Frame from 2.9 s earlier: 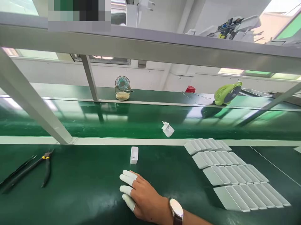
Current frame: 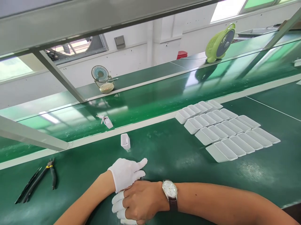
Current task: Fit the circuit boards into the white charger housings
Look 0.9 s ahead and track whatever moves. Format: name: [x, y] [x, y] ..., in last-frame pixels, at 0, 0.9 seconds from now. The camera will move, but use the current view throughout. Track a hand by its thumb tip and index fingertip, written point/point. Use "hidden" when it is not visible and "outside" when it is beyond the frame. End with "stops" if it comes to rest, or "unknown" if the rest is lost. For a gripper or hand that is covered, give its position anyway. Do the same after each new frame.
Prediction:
left hand: [139, 173]/[146, 162] [89, 166]/[92, 166]
right hand: [129, 216]/[135, 212] [123, 218]/[124, 213]

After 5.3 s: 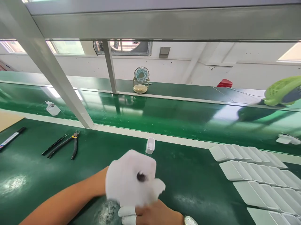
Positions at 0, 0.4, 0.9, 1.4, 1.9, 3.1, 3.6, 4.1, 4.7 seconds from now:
right hand: outside/[136, 223] outside outside outside outside outside outside outside [129, 224]/[137, 224]

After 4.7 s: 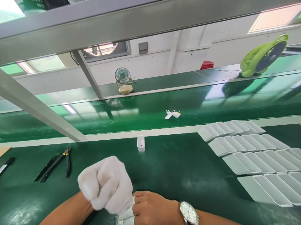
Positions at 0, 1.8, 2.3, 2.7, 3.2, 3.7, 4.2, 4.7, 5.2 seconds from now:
circuit board with white plug: [173, 114] [173, 114] [173, 114] [173, 114] [124, 120] [132, 157] [153, 181] [157, 181] [156, 179]
white charger housing: [141, 143] [141, 143] [141, 143] [141, 143] [141, 143] [141, 143] [141, 142] [142, 142] [138, 150]
right hand: outside/[141, 224] outside outside outside/[127, 223] [130, 219]/[138, 217] outside/[138, 223] outside [166, 171]/[164, 169] [164, 186]/[160, 180]

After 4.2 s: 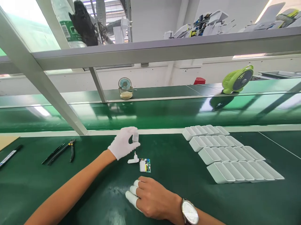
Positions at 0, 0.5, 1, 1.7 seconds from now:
white charger housing: [135, 137] [137, 139] [133, 145] hidden
left hand: [137, 142]/[138, 130] [137, 141]/[136, 139] [132, 150]/[130, 148] [134, 159]/[133, 146]
right hand: [132, 198]/[135, 199] [153, 157]/[152, 157] [151, 171]/[148, 165] [150, 170]/[143, 157]

